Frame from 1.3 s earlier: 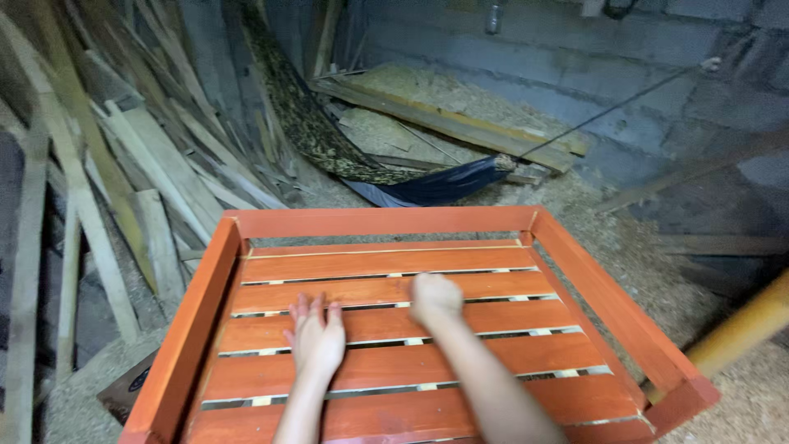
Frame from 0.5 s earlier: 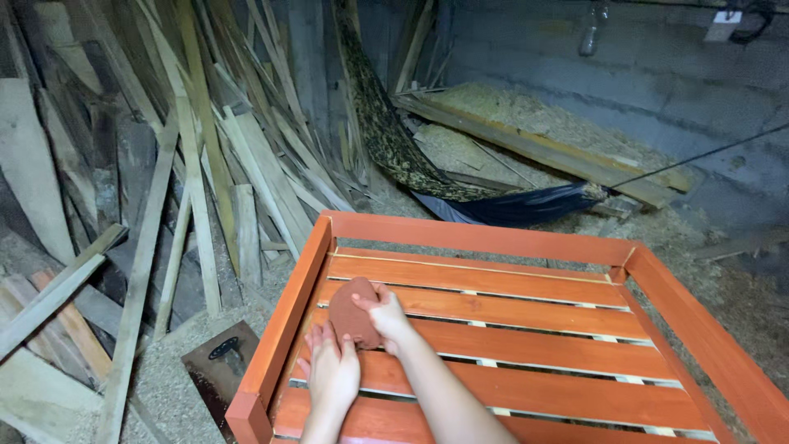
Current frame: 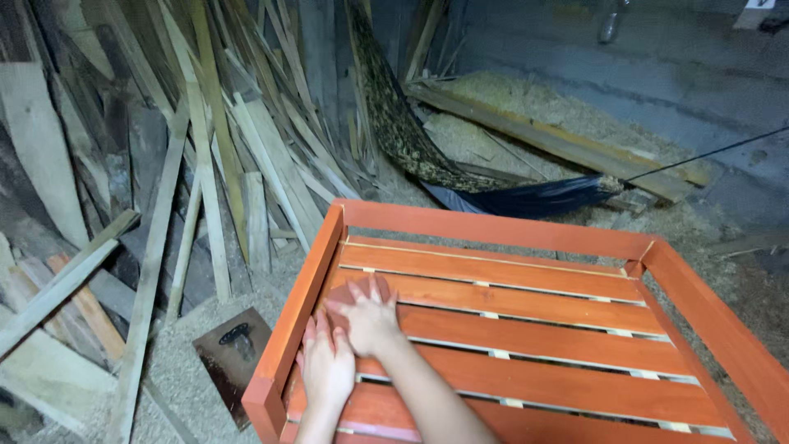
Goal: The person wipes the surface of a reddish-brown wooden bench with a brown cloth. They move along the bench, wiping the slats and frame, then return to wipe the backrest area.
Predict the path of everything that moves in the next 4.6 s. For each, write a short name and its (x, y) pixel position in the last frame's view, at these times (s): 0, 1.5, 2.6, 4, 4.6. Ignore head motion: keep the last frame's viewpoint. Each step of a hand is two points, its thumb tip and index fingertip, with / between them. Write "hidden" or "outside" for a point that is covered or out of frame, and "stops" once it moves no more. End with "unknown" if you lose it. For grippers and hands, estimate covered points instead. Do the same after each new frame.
reddish-brown cloth: (357, 297) (652, 348) (390, 331) (442, 406) (704, 440)
left hand: (341, 325)/(317, 300) (578, 372)/(561, 350) (356, 400)/(354, 364) (422, 415)/(422, 384) (569, 440)/(565, 399)
right hand: (336, 330)/(326, 297) (621, 374)/(654, 336) (420, 296)/(405, 293) (438, 432)/(442, 389) outside/(733, 439)

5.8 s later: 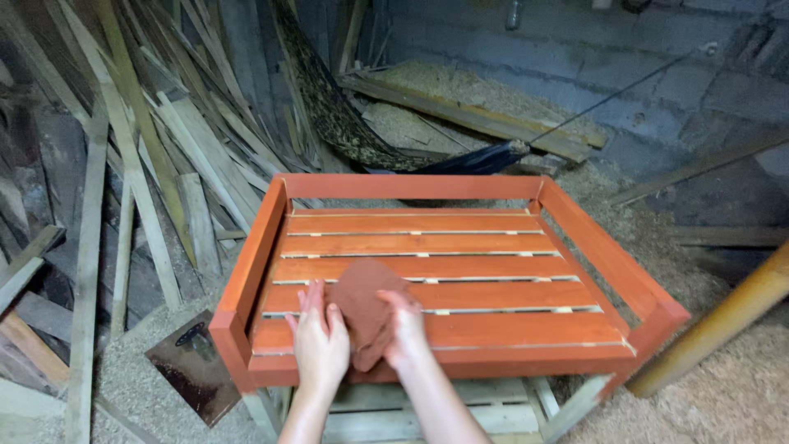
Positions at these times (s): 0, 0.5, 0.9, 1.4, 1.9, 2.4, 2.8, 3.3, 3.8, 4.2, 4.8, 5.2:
reddish-brown cloth: (366, 308) (384, 239) (322, 199) (321, 232) (397, 234) (516, 230) (532, 224) (535, 219) (541, 223) (546, 225) (556, 237) (543, 247)
left hand: (333, 307)/(319, 281) (358, 256)/(324, 240) (308, 242)/(274, 233) (298, 257)/(274, 247) (359, 239)/(342, 230) (432, 238)/(415, 229) (434, 238)/(416, 229) (432, 243)/(414, 231) (441, 246)/(425, 235) (507, 240)/(492, 226) (538, 235)/(529, 223) (538, 255)/(537, 237)
right hand: (382, 290)/(380, 283) (392, 224)/(394, 213) (312, 205)/(317, 184) (282, 246)/(276, 225) (365, 244)/(363, 219) (501, 237)/(506, 213) (523, 233)/(533, 209) (527, 225)/(545, 200) (523, 228)/(556, 204) (538, 207)/(540, 210) (560, 216)/(551, 215) (575, 226)/(567, 240)

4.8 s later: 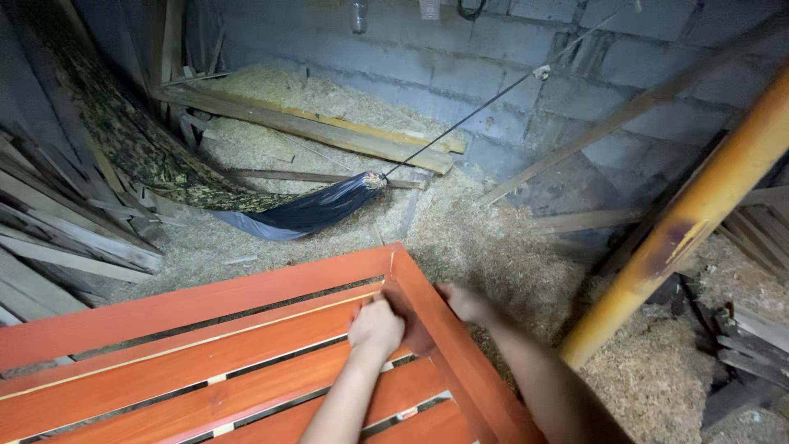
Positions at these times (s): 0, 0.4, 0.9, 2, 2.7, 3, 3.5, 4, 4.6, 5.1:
reddish-brown cloth: (413, 323) (406, 318) (485, 281) outside outside outside outside outside hidden hidden
left hand: (393, 318)/(383, 296) (400, 333)/(397, 305) (382, 326)/(377, 290) outside outside outside outside unknown
right hand: (413, 295)/(403, 290) (436, 286)/(431, 300) (482, 259)/(492, 246) outside outside outside outside outside unknown

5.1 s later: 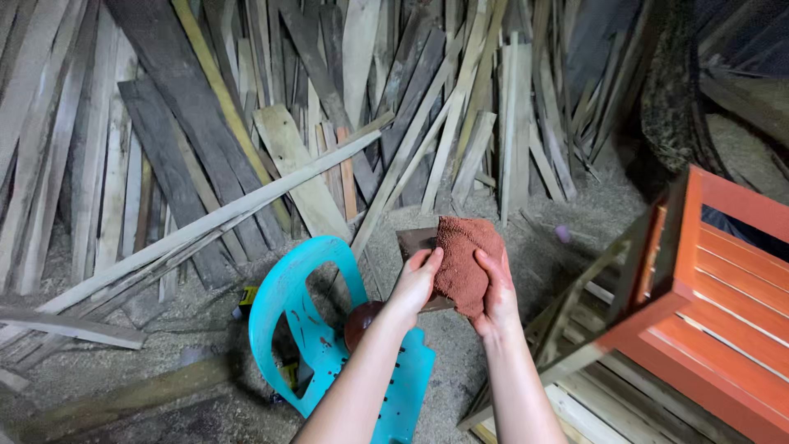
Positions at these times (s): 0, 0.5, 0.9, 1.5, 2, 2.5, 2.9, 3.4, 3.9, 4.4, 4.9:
reddish-brown cloth: (466, 264) (406, 218) (332, 192) (332, 171) (389, 147) (433, 186) (455, 215) (533, 299) (540, 346) (568, 349) (554, 365)
left hand: (441, 246)/(449, 251) (388, 192)/(382, 201) (329, 158)/(348, 168) (336, 136)/(360, 159) (394, 115)/(418, 137) (456, 158)/(472, 181) (483, 186)/(500, 217) (569, 279)/(584, 296) (600, 303)/(618, 301) (619, 306)/(645, 316) (608, 296)/(633, 314)
right hand: (481, 252)/(483, 227) (420, 206)/(431, 190) (338, 176)/(357, 166) (342, 156)/(358, 153) (402, 139)/(418, 137) (435, 177)/(456, 185) (454, 208)/(479, 219) (532, 318)/(562, 323) (541, 342)/(555, 369) (583, 336)/(583, 371) (553, 353)/(553, 379)

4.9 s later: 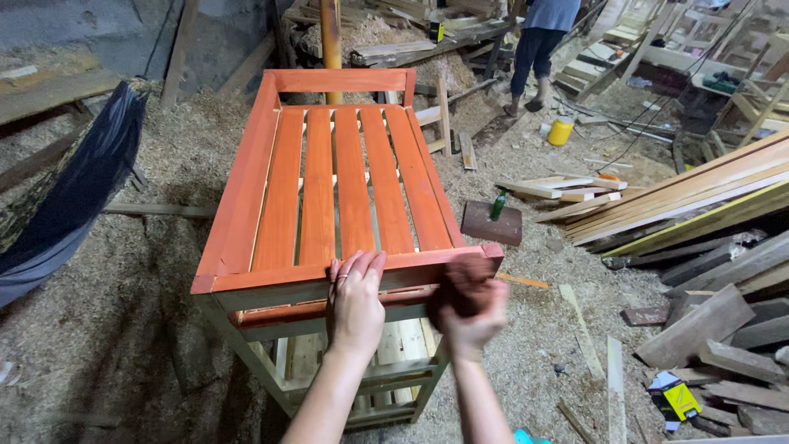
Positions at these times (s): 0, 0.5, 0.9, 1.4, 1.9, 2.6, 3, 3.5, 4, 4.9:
reddish-brown cloth: (464, 287) (460, 286) (336, 297) (334, 294) (473, 279) (297, 294) (156, 310) (305, 291) (230, 297) (220, 306)
left hand: (370, 279)/(382, 255) (290, 314)/(292, 275) (245, 332)/(230, 299) (265, 317)/(250, 281) (313, 300)/(299, 263) (209, 338)/(180, 301) (156, 349)/(121, 315) (210, 325)/(159, 294) (168, 334)/(132, 304) (153, 325)/(127, 291)
right hand: (445, 297)/(483, 279) (440, 290)/(476, 279) (320, 318)/(339, 289) (325, 312)/(339, 284) (463, 278)/(497, 268) (295, 310)/(309, 278) (177, 326)/(165, 302) (292, 311)/(320, 272) (243, 305)/(237, 278) (238, 315)/(230, 284)

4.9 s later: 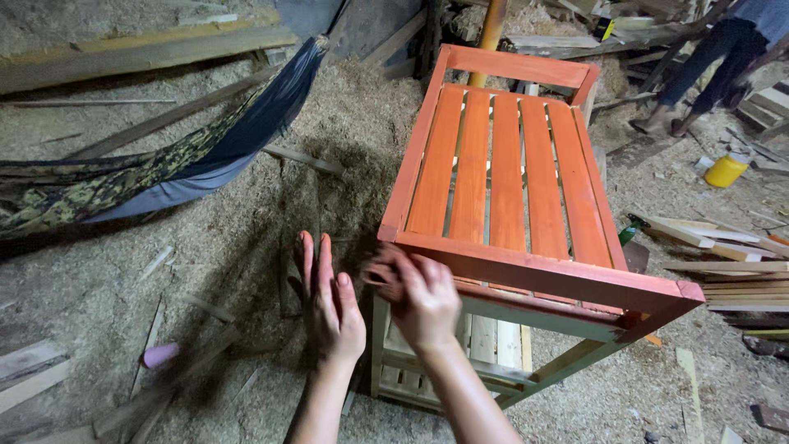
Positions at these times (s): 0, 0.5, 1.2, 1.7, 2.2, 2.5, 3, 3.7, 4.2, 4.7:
reddish-brown cloth: (385, 273) (381, 267) (378, 322) (379, 305) (393, 294) (368, 313) (376, 293) (355, 288) (386, 282) (396, 294)
left hand: (342, 274)/(324, 237) (337, 284)/(321, 246) (319, 288)/(308, 250) (331, 289)/(325, 254) (340, 296)/(334, 261) (330, 298)/(325, 264) (335, 302)/(331, 265) (325, 290)/(323, 253) (338, 295)/(335, 257) (359, 291)/(357, 251)
right hand: (395, 285)/(400, 256) (383, 287)/(394, 253) (380, 330)/(385, 309) (383, 316)/(385, 295) (384, 303)/(402, 280) (374, 322)/(374, 299) (382, 303)/(384, 284) (360, 291)/(362, 273) (390, 291)/(397, 269) (390, 315)/(386, 294)

